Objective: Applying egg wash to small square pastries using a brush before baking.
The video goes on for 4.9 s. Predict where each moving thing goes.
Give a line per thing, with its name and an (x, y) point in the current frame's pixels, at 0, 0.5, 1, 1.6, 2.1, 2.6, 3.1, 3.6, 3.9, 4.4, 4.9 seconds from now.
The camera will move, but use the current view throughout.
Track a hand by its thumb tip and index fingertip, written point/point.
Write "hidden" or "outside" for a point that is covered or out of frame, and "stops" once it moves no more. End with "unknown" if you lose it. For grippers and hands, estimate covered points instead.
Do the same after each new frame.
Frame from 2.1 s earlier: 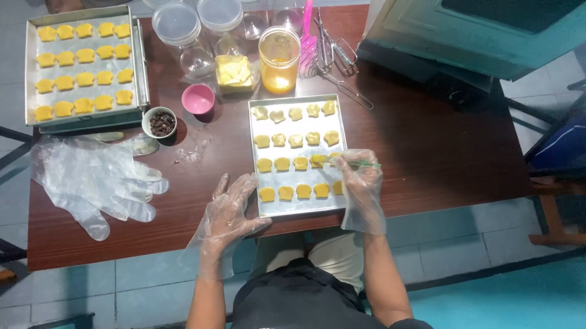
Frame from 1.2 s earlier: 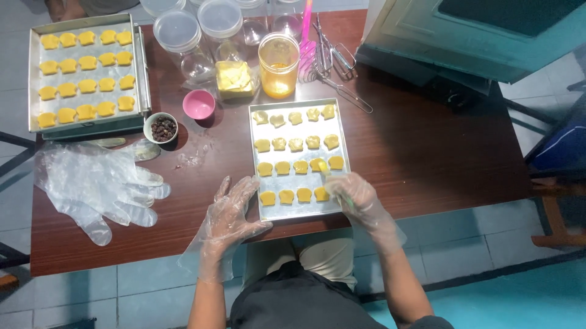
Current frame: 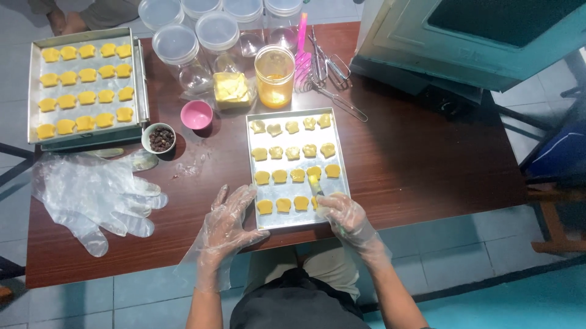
pastry brush with green handle: (326, 203) (342, 189) (327, 195) (327, 203) (337, 188) (337, 185) (329, 194) (323, 200) (337, 179) (330, 188) (322, 193)
right hand: (326, 199)/(330, 213) (337, 188)/(346, 193) (326, 198)/(332, 209) (328, 206)/(331, 217) (339, 200)/(332, 195) (329, 187)/(327, 189) (326, 202)/(329, 212) (323, 204)/(327, 211) (337, 181)/(339, 181) (324, 190)/(322, 194) (320, 194)/(324, 201)

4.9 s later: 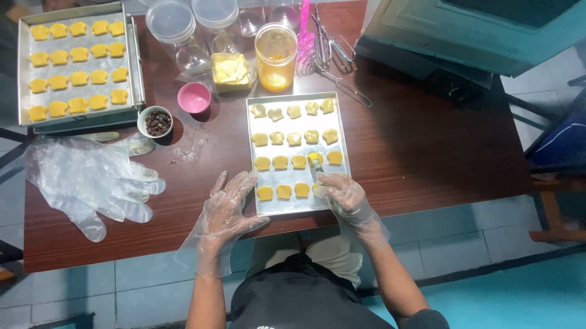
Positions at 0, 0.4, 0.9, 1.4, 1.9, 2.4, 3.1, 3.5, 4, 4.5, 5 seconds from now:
pastry brush with green handle: (325, 180) (334, 179) (343, 172) (350, 161) (329, 179) (331, 177) (326, 193) (328, 182) (330, 184) (331, 189) (328, 194)
right hand: (323, 180)/(327, 188) (326, 185)/(328, 189) (339, 177)/(340, 175) (345, 167)/(341, 164) (327, 182)/(325, 188) (326, 185)/(326, 188) (320, 203)/(314, 198) (322, 192)/(324, 191) (325, 190)/(321, 185) (326, 200)/(324, 190) (330, 199)/(326, 206)

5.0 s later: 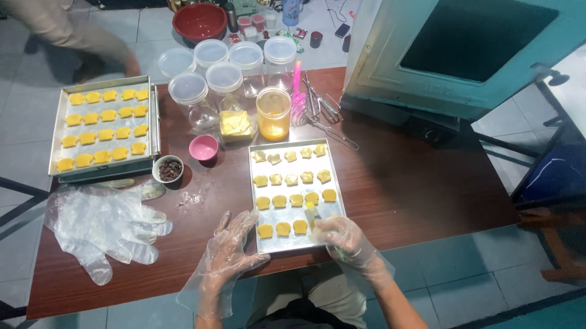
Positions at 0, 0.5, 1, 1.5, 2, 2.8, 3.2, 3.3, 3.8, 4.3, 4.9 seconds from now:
pastry brush with green handle: (323, 228) (339, 216) (329, 217) (329, 227) (321, 226) (302, 230) (306, 235) (310, 228) (310, 223) (312, 232) (313, 229)
right hand: (326, 235)/(321, 239) (330, 224)/(333, 223) (326, 224)/(319, 222) (325, 232)/(321, 230) (321, 227)/(311, 226) (301, 229)/(290, 226) (308, 232)/(294, 232) (311, 227)/(295, 221) (308, 224)/(296, 222) (310, 236)/(300, 232) (312, 237)/(305, 233)

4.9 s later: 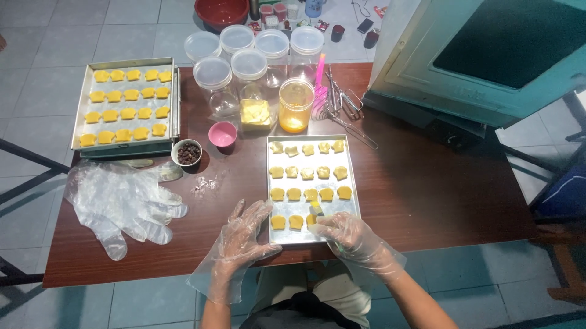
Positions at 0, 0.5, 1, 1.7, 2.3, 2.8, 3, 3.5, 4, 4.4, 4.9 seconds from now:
pastry brush with green handle: (327, 226) (327, 222) (330, 228) (323, 227) (324, 228) (324, 224) (325, 227) (341, 120) (300, 92) (295, 92) (292, 92)
right hand: (325, 234)/(319, 229) (328, 228)/(320, 225) (331, 234)/(321, 229) (327, 225)/(310, 224) (327, 220)/(313, 222) (325, 222)/(312, 222) (326, 225)/(312, 222) (341, 123)/(348, 118) (294, 86)/(297, 88) (289, 89)/(291, 86) (290, 85)/(288, 87)

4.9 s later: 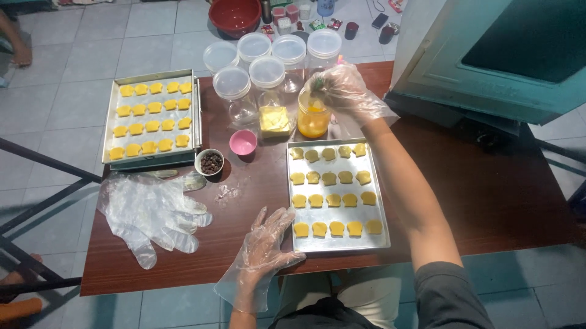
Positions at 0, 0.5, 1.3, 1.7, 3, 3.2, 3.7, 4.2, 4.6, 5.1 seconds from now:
pastry brush with green handle: (313, 98) (321, 99) (349, 96) (390, 166) (405, 200) (400, 201) (386, 224) (389, 228) (404, 213) (388, 230)
right hand: (311, 90)/(309, 93) (326, 86)/(323, 96) (348, 89)/(352, 88) (406, 161)/(404, 164) (397, 194)/(404, 197) (392, 197)/(400, 198) (382, 229)/(382, 226) (387, 227)/(392, 224) (398, 206)/(404, 208) (377, 237)/(381, 231)

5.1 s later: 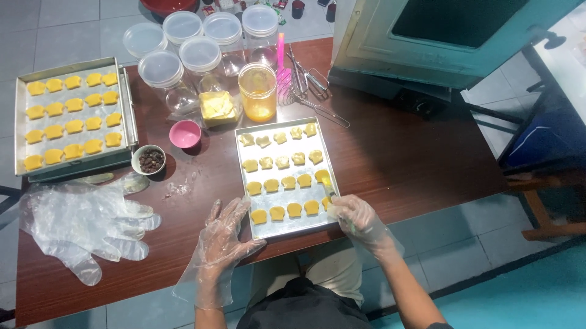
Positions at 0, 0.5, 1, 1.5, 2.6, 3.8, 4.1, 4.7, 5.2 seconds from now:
pastry brush with green handle: (339, 205) (333, 205) (347, 191) (346, 185) (351, 188) (335, 207) (333, 197) (331, 206) (357, 185)
right hand: (330, 212)/(331, 206) (332, 208)/(331, 206) (349, 198)/(349, 194) (340, 201)/(337, 190) (347, 184)/(351, 186) (330, 213)/(331, 213) (329, 205)/(330, 195) (324, 214)/(328, 208) (350, 181)/(358, 182)

